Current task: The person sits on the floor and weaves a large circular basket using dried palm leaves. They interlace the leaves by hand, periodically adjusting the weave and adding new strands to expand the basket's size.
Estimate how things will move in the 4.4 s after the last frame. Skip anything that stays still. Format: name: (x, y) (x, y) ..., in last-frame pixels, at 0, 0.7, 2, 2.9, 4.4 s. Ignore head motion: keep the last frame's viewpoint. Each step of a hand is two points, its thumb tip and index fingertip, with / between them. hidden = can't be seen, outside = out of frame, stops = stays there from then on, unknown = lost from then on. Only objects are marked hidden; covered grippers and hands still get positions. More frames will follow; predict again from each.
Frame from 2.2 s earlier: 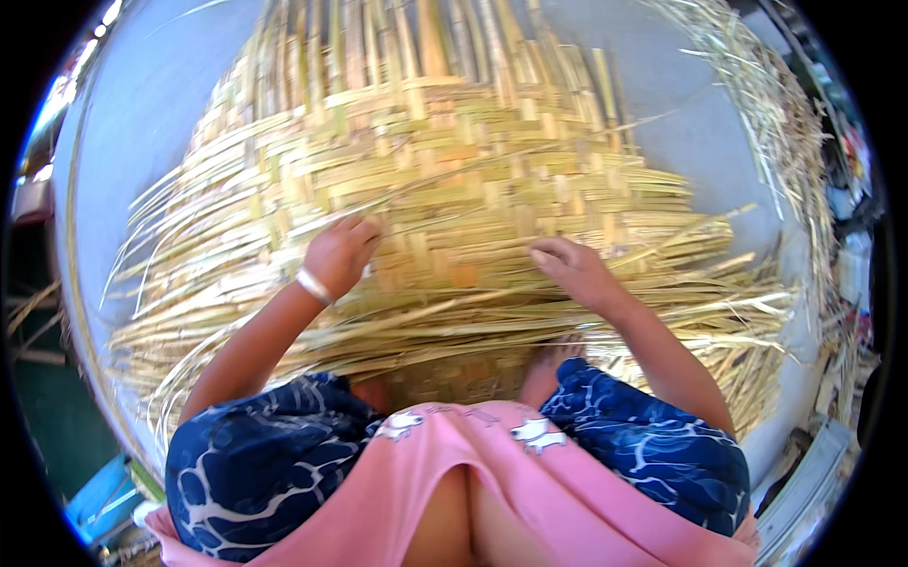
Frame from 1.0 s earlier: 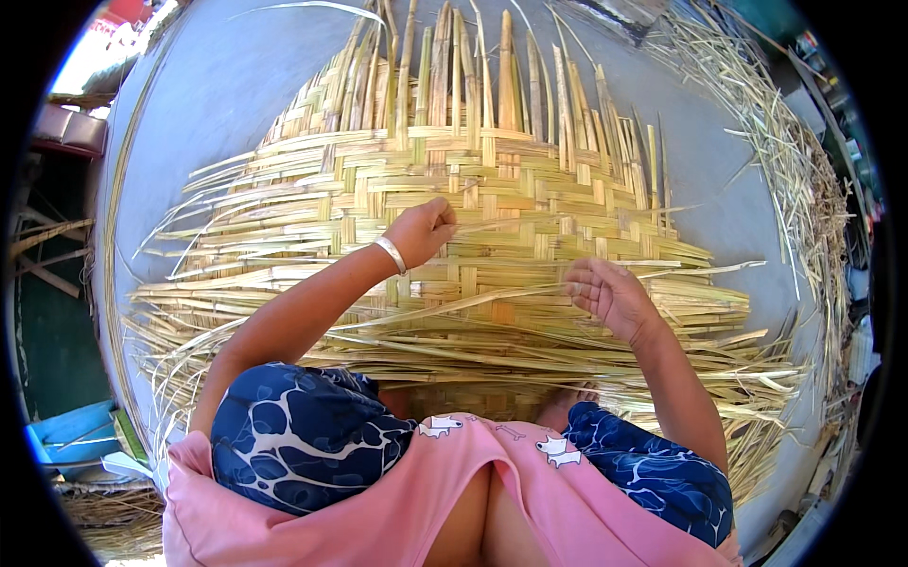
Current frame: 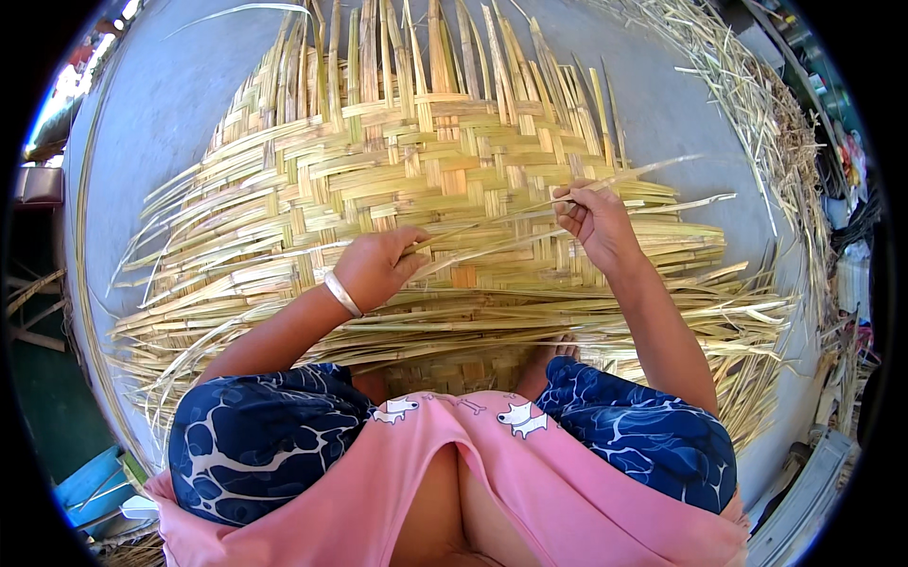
thin yellow-green palm strip: (497, 217) (508, 220) (525, 223) (518, 200) (472, 66)
left hand: (425, 256)/(419, 243) (400, 265)/(393, 277) (401, 252)/(394, 261) (372, 202)/(360, 211) (386, 126)/(379, 145)
right hand: (577, 187)/(573, 184) (600, 177)/(601, 184) (627, 206)/(632, 210) (625, 204)/(626, 209) (636, 204)/(636, 221)

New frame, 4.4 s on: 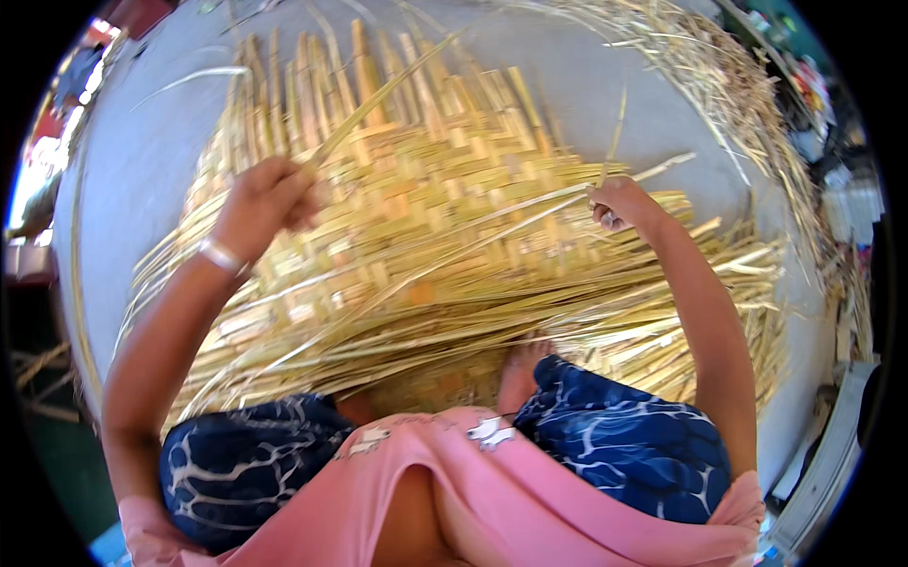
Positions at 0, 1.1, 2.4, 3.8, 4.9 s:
thin yellow-green palm strip: (376, 96) (449, 181) (420, 79) (391, 90) (438, 106)
left hand: (310, 169)/(310, 186) (427, 245)/(430, 237) (350, 107)/(344, 112) (329, 131)/(332, 127) (389, 129)/(389, 121)
right hand: (589, 189)/(592, 206) (452, 246)/(446, 250) (447, 62)/(446, 65) (398, 80)/(396, 85) (401, 116)/(398, 126)

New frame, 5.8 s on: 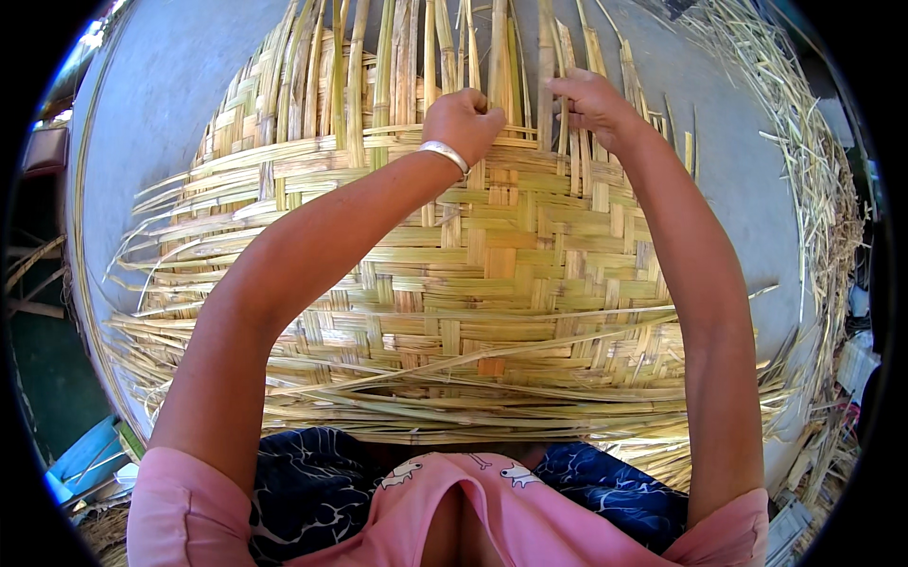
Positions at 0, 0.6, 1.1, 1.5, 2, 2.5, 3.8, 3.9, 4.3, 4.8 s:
thin yellow-green palm strip: (522, 137) (535, 132) (590, 136) (594, 152) (600, 149) (599, 149) (633, 105) (630, 86) (621, 53) (630, 46)
left hand: (497, 111)/(483, 117) (519, 133)/(510, 126) (515, 133)/(506, 126) (515, 134)/(510, 129) (516, 132)/(511, 129) (517, 131)/(511, 129) (601, 137)/(586, 133) (596, 133)/(582, 132) (592, 140)/(582, 145) (590, 146)/(579, 149)
right hand: (545, 81)/(549, 82) (574, 67)/(557, 67) (614, 134)/(609, 125) (615, 158)/(610, 145) (625, 149)/(619, 135) (621, 152)/(616, 135) (648, 107)/(646, 112) (637, 101)/(634, 109) (628, 92)/(647, 93) (640, 86)/(633, 82)

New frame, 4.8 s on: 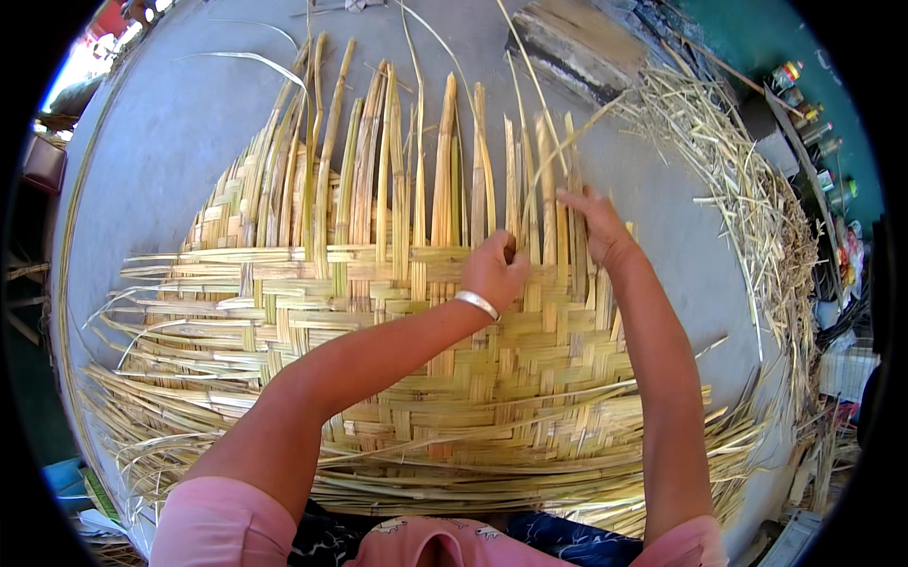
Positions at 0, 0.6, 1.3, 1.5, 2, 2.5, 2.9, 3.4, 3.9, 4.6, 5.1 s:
thin yellow-green palm strip: (545, 162) (532, 221) (536, 252) (537, 254) (541, 270) (516, 245) (530, 247) stops
long pale blunt-ended palm strip: hidden hidden hidden hidden hidden hidden hidden hidden (411, 395) (437, 427) (467, 478)
left hand: (518, 253)/(509, 257) (517, 244)/(511, 247) (512, 254)/(518, 239) (513, 272)/(513, 256) (512, 292)/(510, 273) (481, 314)/(486, 274) (443, 289)/(433, 245) (392, 381)/(401, 347) (358, 423)/(358, 404) (331, 408)/(329, 398) (570, 326)/(579, 301)
right hand: (562, 192)/(558, 187) (566, 191)/(548, 199) (553, 234)/(573, 204) (557, 236)/(576, 207) (562, 262)/(572, 225) (537, 292)/(528, 266) (538, 291)/(529, 264) (538, 373)/(526, 345) (546, 411)/(542, 399) (510, 429)/(516, 418) (696, 343)/(698, 337)

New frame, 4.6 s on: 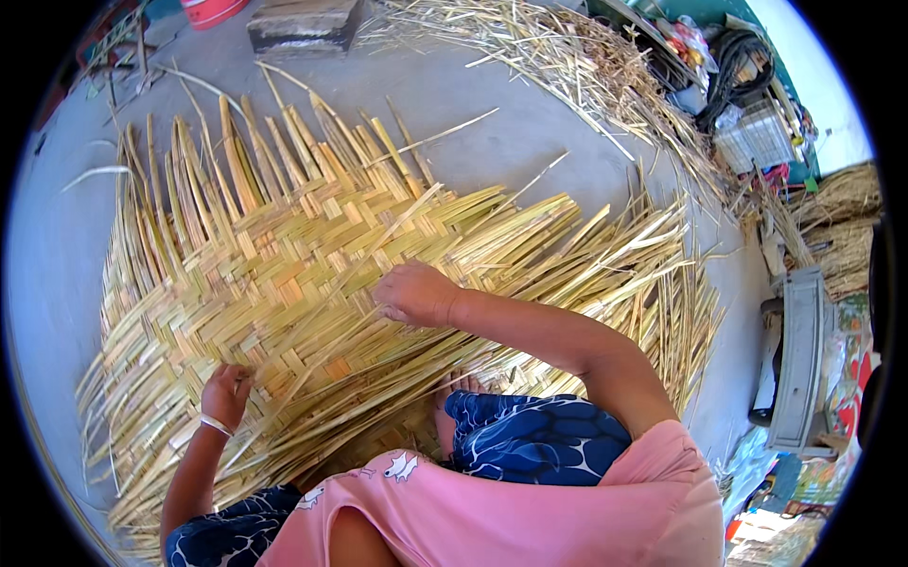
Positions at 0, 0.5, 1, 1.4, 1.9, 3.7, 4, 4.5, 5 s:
wide flat yellow palm strip: hidden (571, 97) (571, 97) (571, 97) (561, 107) (438, 151) (438, 170) (408, 186) (357, 189)
left hand: (250, 381)/(245, 374) (379, 200)/(378, 179) (446, 205)/(441, 175) (442, 212)/(439, 178) (443, 208)/(440, 174) (391, 232)/(390, 247) (391, 237)/(389, 254) (348, 256)/(346, 274) (290, 277)/(294, 296)
right hand: (388, 313)/(387, 301) (537, 165)/(539, 160) (606, 157)/(616, 138) (611, 149)/(612, 134) (602, 148)/(606, 152) (419, 164)/(416, 161) (447, 144)/(445, 141) (444, 135)/(443, 134) (428, 91)/(422, 98)

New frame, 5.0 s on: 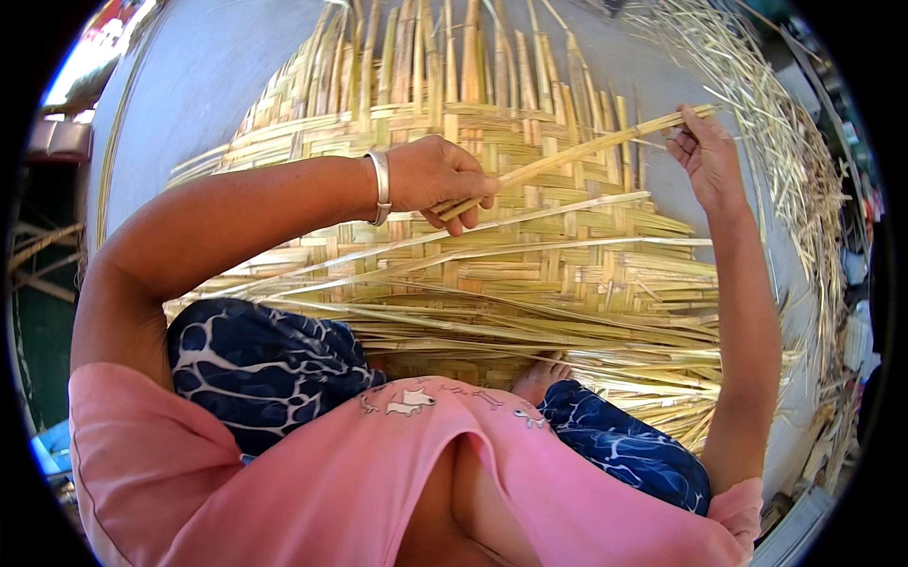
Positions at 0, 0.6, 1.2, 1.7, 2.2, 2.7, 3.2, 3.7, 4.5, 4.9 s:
wide flat yellow palm strip: (582, 150) (545, 126) (554, 118) (610, 62) (547, 84) (558, 87) (546, 89) (523, 95) (492, 88) (518, 84)
left hand: (492, 190)/(481, 209) (475, 184)/(471, 199) (477, 196)/(473, 212) (504, 98)/(493, 90) (518, 107)/(496, 104) (500, 197)/(522, 175) (494, 204)/(517, 194) stops
right hand: (686, 109)/(676, 110) (475, 161)/(470, 177) (481, 171)/(481, 177) (541, 112)/(541, 116) (520, 120)/(521, 117) (528, 114)/(527, 114) (523, 118)/(523, 116) (513, 118)/(514, 118) (493, 90)/(498, 93) (509, 89)/(515, 90)

